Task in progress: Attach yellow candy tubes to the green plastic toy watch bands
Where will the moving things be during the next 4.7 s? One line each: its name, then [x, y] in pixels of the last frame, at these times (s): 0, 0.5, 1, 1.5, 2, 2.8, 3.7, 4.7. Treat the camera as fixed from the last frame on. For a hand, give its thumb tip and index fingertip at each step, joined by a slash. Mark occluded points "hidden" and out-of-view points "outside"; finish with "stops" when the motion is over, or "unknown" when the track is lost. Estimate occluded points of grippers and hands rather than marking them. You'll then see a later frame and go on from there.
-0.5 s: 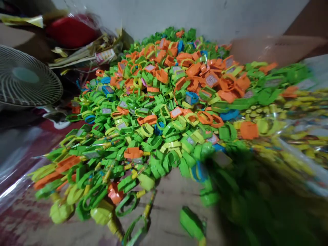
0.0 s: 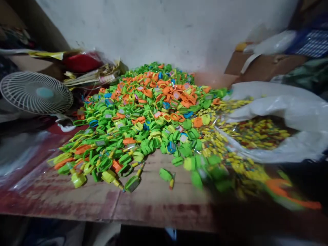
green toy watch band: [165, 174] [165, 174] [170, 177] [168, 177] [170, 186] hidden hidden hidden
yellow candy tube: [172, 182] [172, 182] [178, 181] [179, 177] [180, 180] hidden hidden hidden
green toy watch band: hidden hidden hidden hidden [174, 195] hidden [168, 161] [167, 166]
yellow candy tube: hidden hidden [190, 195] [190, 195] [190, 195] [190, 195] [177, 162] [176, 153]

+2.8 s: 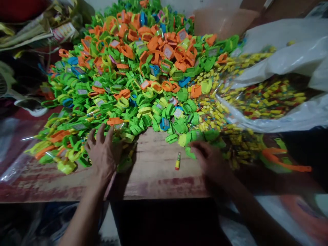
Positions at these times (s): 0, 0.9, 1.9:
yellow candy tube: [178, 163] [169, 145] [166, 139]
left hand: [122, 138]/[115, 129] [162, 145]/[162, 143] [160, 145]/[161, 148]
right hand: [191, 149]/[186, 148] [166, 149]/[164, 147] [168, 141]/[163, 142]

